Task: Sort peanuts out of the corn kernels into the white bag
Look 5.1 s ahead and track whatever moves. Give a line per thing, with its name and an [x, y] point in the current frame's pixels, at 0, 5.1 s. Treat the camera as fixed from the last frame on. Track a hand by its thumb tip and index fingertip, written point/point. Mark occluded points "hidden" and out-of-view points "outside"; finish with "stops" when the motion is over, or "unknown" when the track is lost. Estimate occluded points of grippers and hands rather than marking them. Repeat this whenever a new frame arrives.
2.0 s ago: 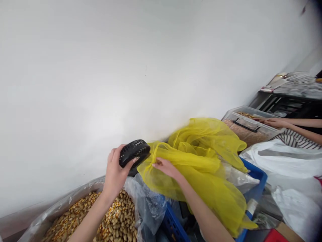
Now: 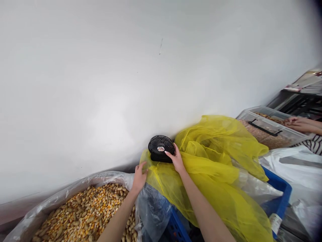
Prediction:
yellow mesh bag: [206, 188] [211, 200]
left hand: [146, 169]/[145, 161] outside
right hand: [167, 151]/[173, 142] outside

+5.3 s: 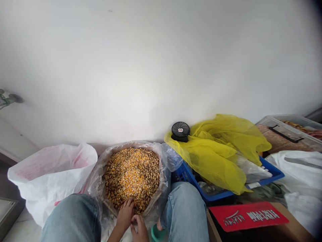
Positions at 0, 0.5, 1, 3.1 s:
right hand: [133, 227]/[131, 222] [133, 223]/[131, 222] [134, 219]/[133, 220] [149, 171]/[152, 164]

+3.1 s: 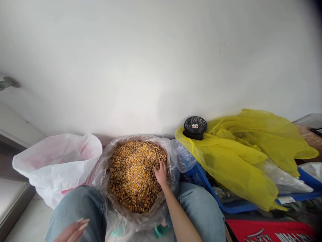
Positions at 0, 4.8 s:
right hand: [156, 168]/[160, 161] [133, 181]/[132, 168]

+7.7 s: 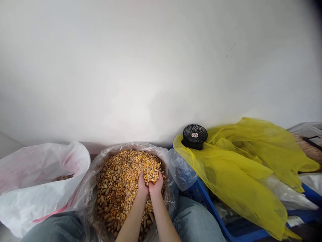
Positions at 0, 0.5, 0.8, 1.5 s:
handful of corn kernels: [151, 175] [130, 178] [121, 189] hidden
left hand: [144, 170]/[148, 167] [123, 177]/[125, 171] [114, 191]/[115, 185] [119, 182]/[118, 176]
right hand: [159, 172]/[153, 166] [139, 170]/[132, 167] [126, 178]/[122, 174] [135, 177]/[134, 172]

